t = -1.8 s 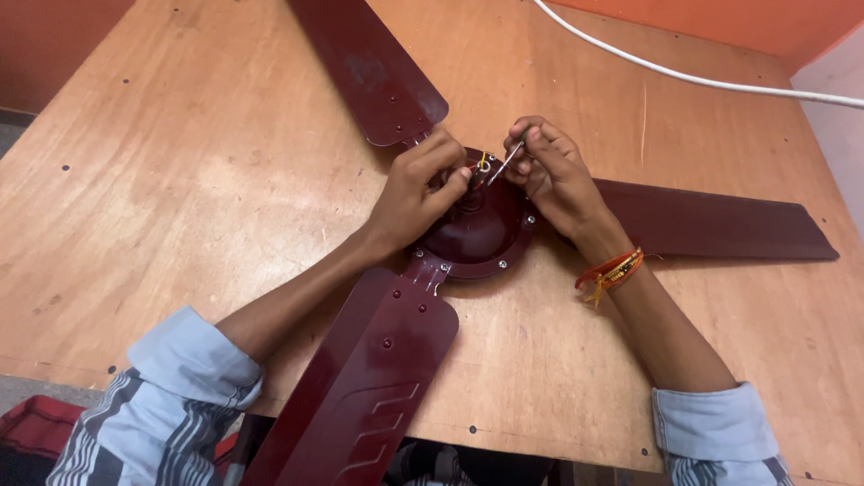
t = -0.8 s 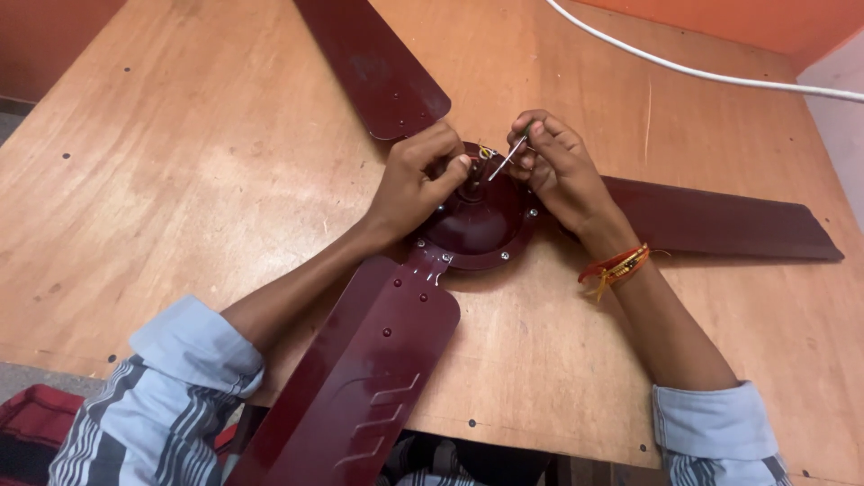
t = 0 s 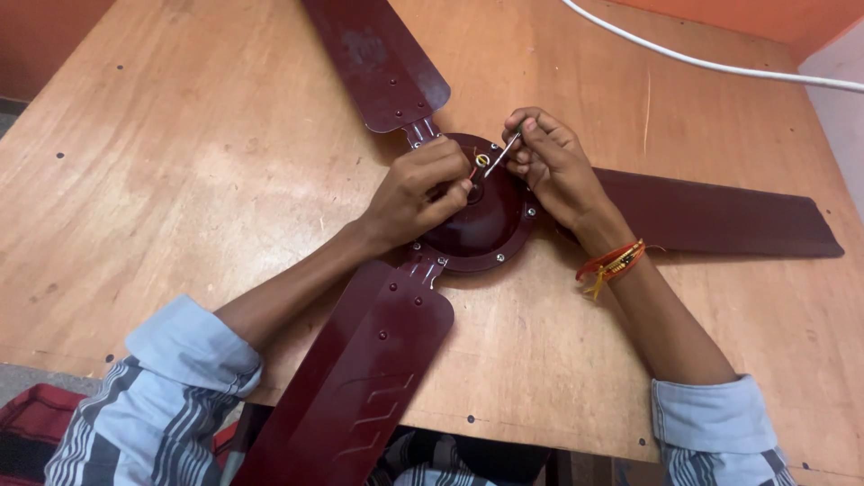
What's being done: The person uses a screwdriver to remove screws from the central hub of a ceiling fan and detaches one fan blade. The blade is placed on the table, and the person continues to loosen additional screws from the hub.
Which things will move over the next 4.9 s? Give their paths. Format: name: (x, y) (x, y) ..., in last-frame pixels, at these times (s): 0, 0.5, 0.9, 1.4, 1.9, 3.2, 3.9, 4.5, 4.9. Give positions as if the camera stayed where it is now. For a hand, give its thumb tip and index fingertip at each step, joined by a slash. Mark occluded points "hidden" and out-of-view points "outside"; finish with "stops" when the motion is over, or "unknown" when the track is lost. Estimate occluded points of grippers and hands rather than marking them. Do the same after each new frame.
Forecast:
green-handled screwdriver: (506, 150) (505, 151) (531, 144) (475, 198) (455, 198) (463, 204) (458, 199) (462, 202) (467, 200)
small silver screw: (417, 247) (417, 247) (417, 247) (417, 247) (417, 247) (424, 222) (419, 215) (423, 219) (426, 220)
left hand: (466, 187)/(454, 184) (450, 160)/(436, 167) (432, 133)/(434, 157) (428, 136)/(435, 140) (439, 165)/(445, 170) (445, 228)/(451, 222) stops
right hand: (527, 124)/(514, 128) (524, 124)/(511, 128) (544, 110)/(529, 129) (483, 206)/(476, 189) (455, 213)/(446, 194) (461, 206)/(455, 200) (469, 208)/(462, 182) (464, 200)/(451, 203) (462, 210)/(463, 189)

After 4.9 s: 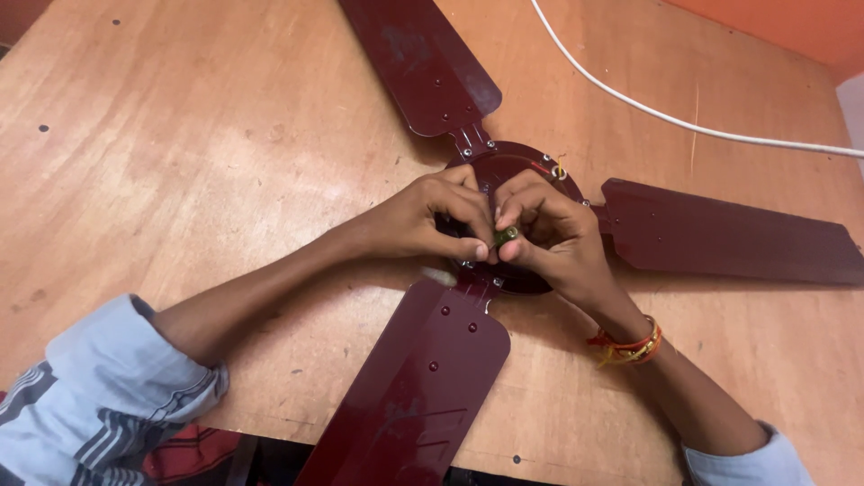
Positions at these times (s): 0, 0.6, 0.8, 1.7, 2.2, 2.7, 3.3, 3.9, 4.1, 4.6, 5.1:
right hand: (501, 248)/(502, 223) (514, 245)/(501, 223) (509, 237)/(497, 225) (499, 254)/(497, 230) (505, 252)/(498, 219) (508, 240)/(478, 230) (510, 239)/(484, 232) (511, 241)/(487, 235) (515, 249)/(500, 208) (513, 239)/(499, 212) (513, 249)/(490, 225)

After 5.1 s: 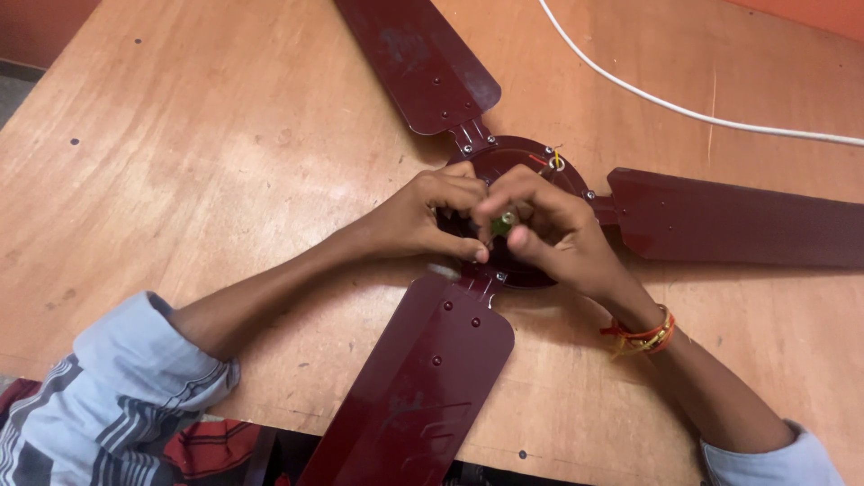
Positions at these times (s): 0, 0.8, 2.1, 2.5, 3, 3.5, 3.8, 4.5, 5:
green-handled screwdriver: (502, 224) (508, 221) (507, 223) (521, 212) (517, 242) (507, 243) (499, 237) (512, 224) (516, 233)
small silver screw: hidden (473, 259) (472, 259) (473, 255) (472, 247) (369, 122) (359, 128) (332, 145) (332, 145)
left hand: (484, 262)/(481, 244) (479, 252)/(483, 244) (479, 256)/(484, 247) (457, 262)/(482, 256) (474, 262)/(466, 241) (387, 127)/(380, 131) (347, 141)/(348, 143) (478, 233)/(480, 227) (496, 258)/(495, 243)
right hand: (515, 242)/(492, 218) (504, 237)/(501, 211) (505, 238)/(494, 213) (531, 207)/(508, 198) (508, 256)/(505, 232) (497, 255)/(492, 236) (495, 244)/(487, 229) (512, 222)/(503, 215) (506, 246)/(508, 229)

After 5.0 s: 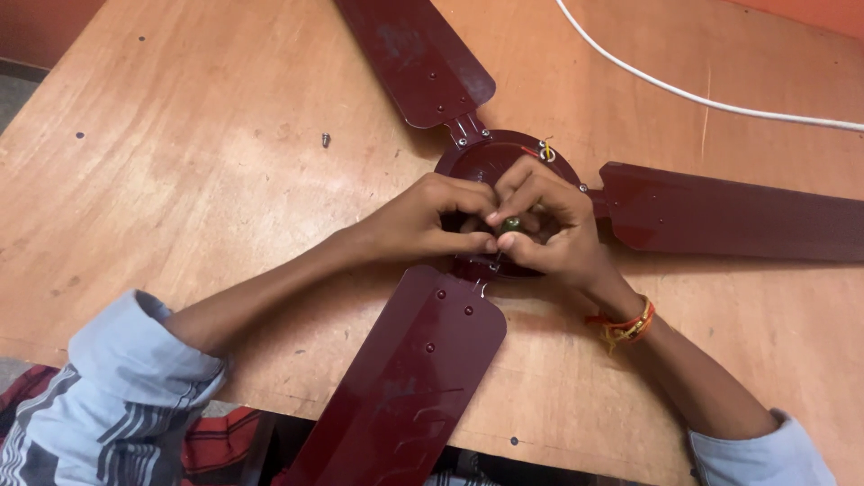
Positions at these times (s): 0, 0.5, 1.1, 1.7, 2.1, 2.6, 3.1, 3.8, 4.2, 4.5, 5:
left hand: (491, 250)/(490, 236) (498, 258)/(498, 246) (501, 249)/(514, 234) (502, 250)/(509, 232) (506, 251)/(502, 245) (499, 244)/(502, 242) (504, 253)/(486, 245) (499, 260)/(510, 251) (498, 251)/(510, 244) (498, 251)/(500, 247) (498, 252)/(517, 244)
right hand: (501, 238)/(503, 222) (507, 240)/(518, 225) (511, 226)/(505, 217) (521, 242)/(498, 218) (514, 232)/(513, 217) (503, 226)/(498, 218) (510, 224)/(493, 231) (500, 245)/(498, 229) (506, 234)/(490, 232) (512, 257)/(504, 221) (502, 239)/(497, 231)

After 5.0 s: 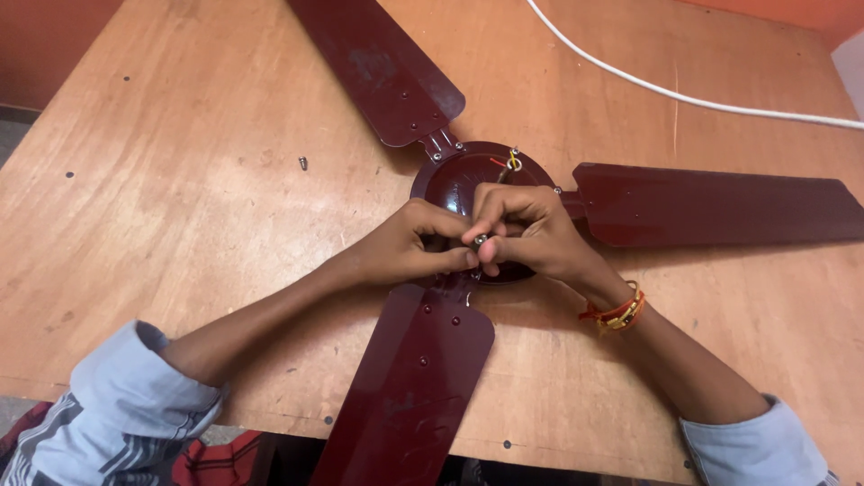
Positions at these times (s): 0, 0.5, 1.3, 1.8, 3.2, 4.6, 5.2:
right hand: (479, 251)/(475, 243) (486, 248)/(473, 258) (484, 265)/(477, 246) (488, 243)/(467, 257) (490, 235)/(467, 241) (493, 230)/(473, 233) (495, 227)/(472, 237)

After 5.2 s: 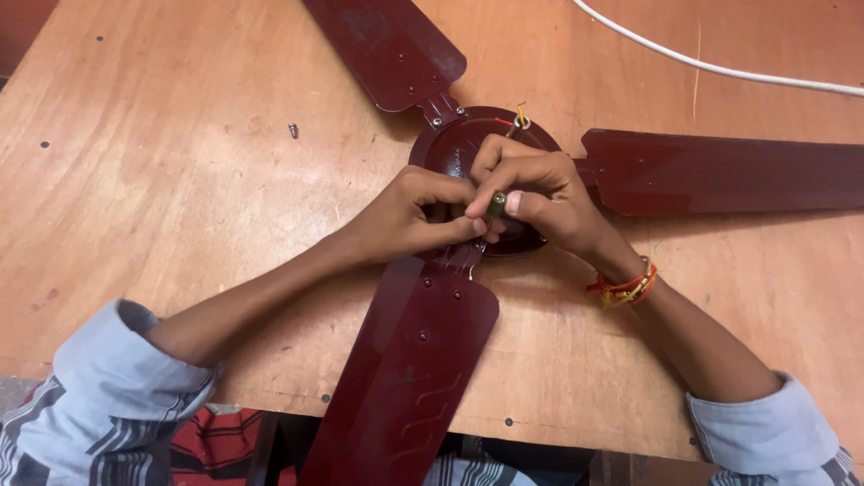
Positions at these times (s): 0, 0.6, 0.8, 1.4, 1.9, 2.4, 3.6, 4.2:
maroon fan blade: (402, 377) (402, 377) (402, 377) (402, 377) (402, 377) (402, 377) (402, 377) (444, 438)
left hand: (483, 227)/(493, 223) (482, 230)/(489, 226) (486, 233)/(496, 222) (483, 239)/(491, 229) (483, 242)/(488, 224) (482, 255)/(492, 245) (480, 263)/(470, 242) (253, 343)/(251, 333)
right hand: (502, 199)/(476, 210) (504, 200)/(483, 209) (506, 209)/(473, 201) (498, 198)/(473, 206) (503, 205)/(480, 202) (523, 175)/(501, 194) (511, 181)/(491, 196) (432, 400)/(416, 371)

